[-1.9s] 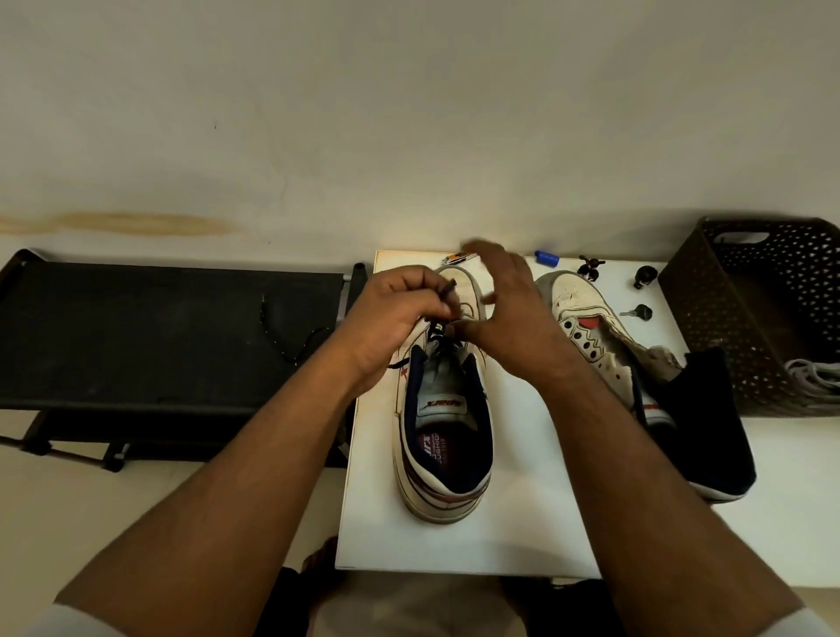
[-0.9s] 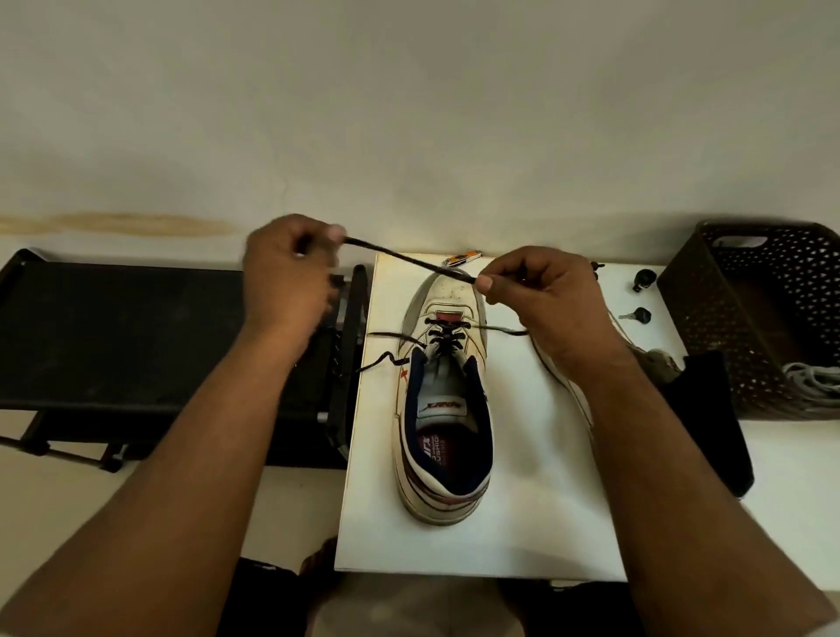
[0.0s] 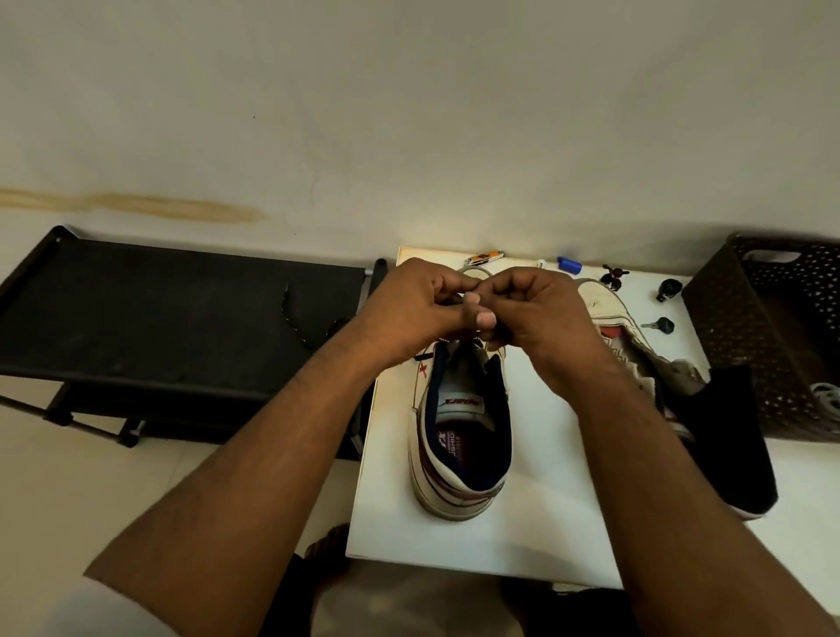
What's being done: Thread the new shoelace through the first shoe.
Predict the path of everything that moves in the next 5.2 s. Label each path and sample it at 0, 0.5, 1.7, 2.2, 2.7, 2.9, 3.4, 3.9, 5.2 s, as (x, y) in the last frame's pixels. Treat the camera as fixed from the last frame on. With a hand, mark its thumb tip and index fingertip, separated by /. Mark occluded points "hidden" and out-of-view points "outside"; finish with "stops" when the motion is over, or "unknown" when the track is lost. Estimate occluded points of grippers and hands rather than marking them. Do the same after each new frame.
white sneaker with navy lining: (462, 398) (455, 397) (466, 399) (472, 401) (473, 405) (467, 410) (474, 416) (482, 428) (476, 426)
dark navy shoelace: (462, 328) (470, 335) (481, 344) (490, 351) (389, 331) (392, 332) (396, 336) (483, 351) (483, 363)
left hand: (492, 318)/(495, 296) (480, 317)/(484, 317) (483, 351)/(473, 347) (482, 339)/(486, 345) (482, 344)/(474, 335) (485, 359)/(483, 344) (475, 354)/(480, 344) (483, 360)/(485, 363) (479, 369)/(481, 369)
right hand: (469, 296)/(472, 301) (450, 348)/(471, 350) (487, 348)/(490, 351) (495, 347)/(493, 351) (499, 340)/(493, 352) (507, 357)/(489, 365) (508, 387)/(487, 377) (507, 388)/(489, 384) (495, 362)/(505, 390)

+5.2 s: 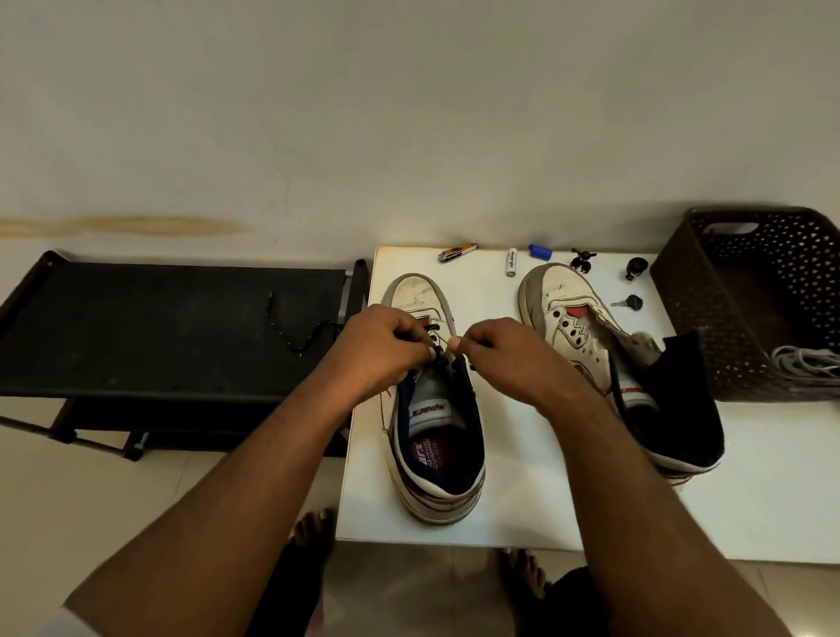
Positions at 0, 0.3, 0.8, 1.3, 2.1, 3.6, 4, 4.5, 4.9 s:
white sneaker with navy lining: (432, 401) (428, 407) (427, 407) (440, 393) (428, 384) (416, 366) (418, 371) (423, 363) (425, 361)
dark navy shoelace: (436, 341) (446, 348) (481, 355) (444, 335) (427, 329) (419, 317) (426, 316) (419, 307) (420, 302)
left hand: (433, 348)/(435, 347) (431, 356)/(441, 340) (451, 382)/(468, 361) (450, 351)/(456, 335) (432, 343)/(452, 333) (377, 305)/(375, 304) (415, 332)/(404, 323) (401, 330)/(406, 325) (403, 327)/(404, 324)
right hand: (447, 339)/(457, 365) (452, 329)/(473, 338) (493, 265)/(506, 283) (464, 342)/(454, 336) (451, 344)/(439, 336) (455, 288)/(462, 260) (463, 291)/(469, 290) (432, 314)/(421, 303) (423, 316)/(418, 308)

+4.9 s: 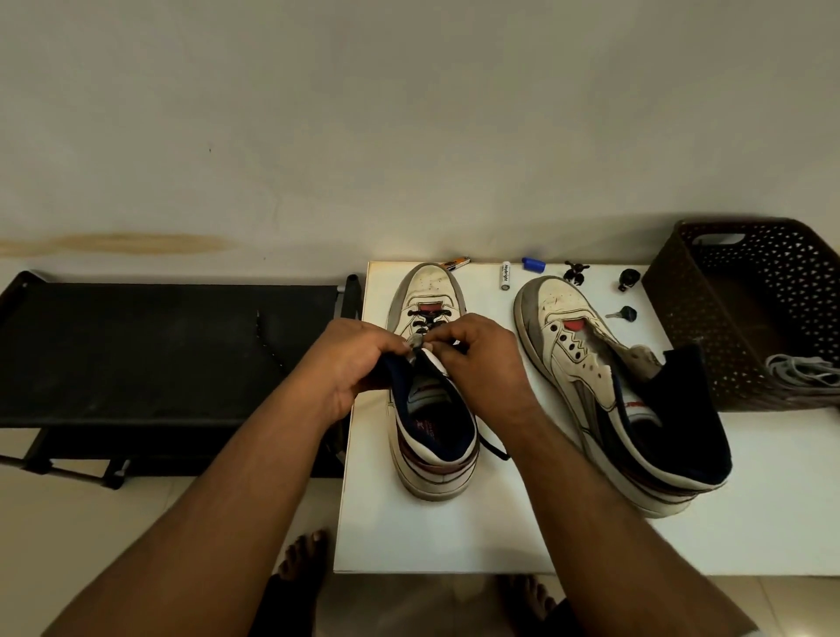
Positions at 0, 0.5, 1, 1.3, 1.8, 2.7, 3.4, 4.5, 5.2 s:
dark navy shoelace: (425, 324) (427, 325) (410, 338) (412, 331) (416, 336) (417, 328) (428, 327) stops
left hand: (409, 351)/(409, 347) (414, 345)/(420, 345) (351, 263)/(363, 279) (389, 307)/(397, 308) (415, 297)/(404, 312) (406, 351)/(407, 335) (394, 318)/(389, 339) (443, 305)/(437, 336) (402, 291)/(410, 277)
right hand: (429, 339)/(423, 331) (423, 339)/(421, 336) (418, 345)/(413, 334) (418, 344)/(414, 332) (422, 341)/(419, 328) (419, 342)/(419, 331) (441, 338)/(435, 338) (420, 338)/(415, 280) (458, 300)/(459, 294)

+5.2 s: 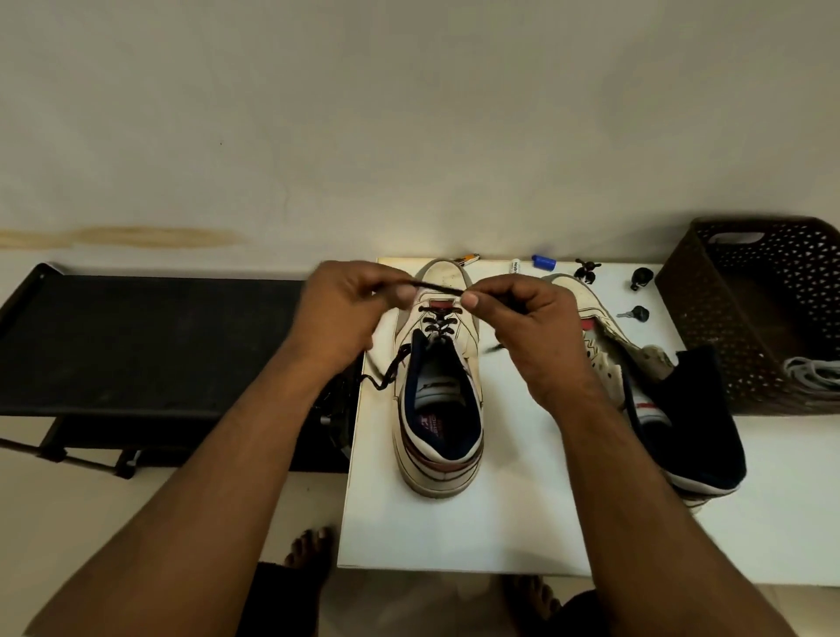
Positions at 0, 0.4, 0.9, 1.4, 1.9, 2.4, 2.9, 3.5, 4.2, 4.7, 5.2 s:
dark navy shoelace: (438, 319) (447, 306) (451, 311) (452, 318) (444, 318) (443, 313) (478, 335) (479, 347) (431, 327) (429, 330) (466, 350)
left hand: (410, 287)/(418, 273) (462, 322)/(463, 261) (442, 301)/(450, 285) (444, 293)/(456, 284) (446, 333)/(449, 331) (449, 331)/(451, 327) (442, 334)/(455, 311) (440, 342)/(450, 314) (405, 316)/(405, 320) (384, 334)/(382, 338) (461, 307)/(465, 291)
right hand: (466, 297)/(467, 291) (458, 297)/(458, 293) (473, 280)/(467, 284) (435, 351)/(441, 352) (462, 345)/(460, 343) (466, 343)/(454, 352) (562, 261)/(561, 265) (525, 268)/(526, 267) (477, 322)/(496, 259) (474, 342)/(472, 352) (542, 240)/(491, 232)

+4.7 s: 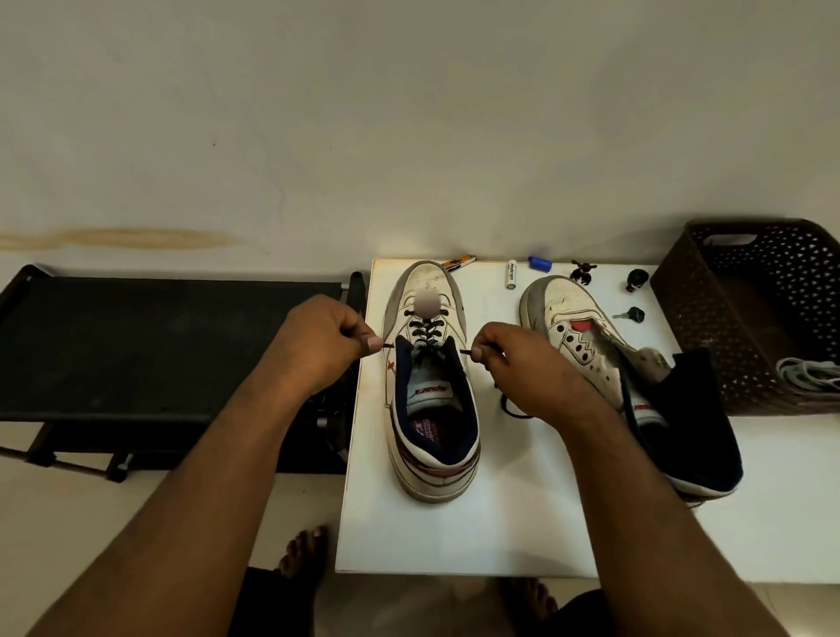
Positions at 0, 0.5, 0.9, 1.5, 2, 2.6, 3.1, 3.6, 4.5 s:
dark navy shoelace: (427, 332) (465, 353) (445, 333) (433, 331) (427, 315) (423, 314) (415, 323) (409, 335) (406, 327)
left hand: (382, 336)/(379, 341) (460, 310)/(464, 294) (487, 324)/(484, 313) (442, 301)/(442, 307) (395, 331)/(406, 342) (399, 336)/(408, 341) (375, 323)/(390, 316) (402, 338)/(402, 329) (376, 279)/(390, 291)
right hand: (472, 344)/(470, 354) (543, 243)/(490, 234) (547, 249)/(470, 234) (448, 310)/(440, 303) (419, 334)/(419, 341) (419, 329)/(417, 333) (394, 345)/(398, 310) (399, 343)/(409, 323) (402, 343)/(415, 325)

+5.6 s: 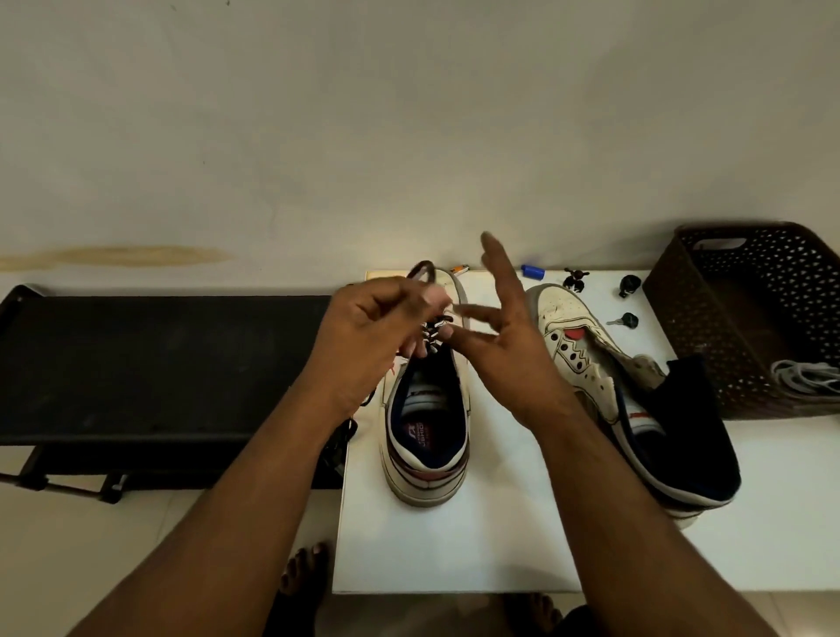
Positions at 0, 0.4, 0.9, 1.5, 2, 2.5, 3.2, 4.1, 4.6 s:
left hand: (432, 282)/(447, 295) (329, 279)/(343, 290) (353, 285)/(359, 272) (416, 301)/(421, 290) (436, 340)/(444, 333) (439, 349)/(444, 343) (450, 356)/(456, 350) (429, 362)/(409, 279) (431, 376)/(378, 318)
right hand: (439, 322)/(475, 237) (454, 301)/(459, 329) (463, 302)/(466, 310) (452, 303)/(457, 312) (454, 352)/(453, 349) (457, 354)/(458, 348) (456, 381)/(455, 348) (496, 335)/(491, 335) (471, 337)/(464, 360)

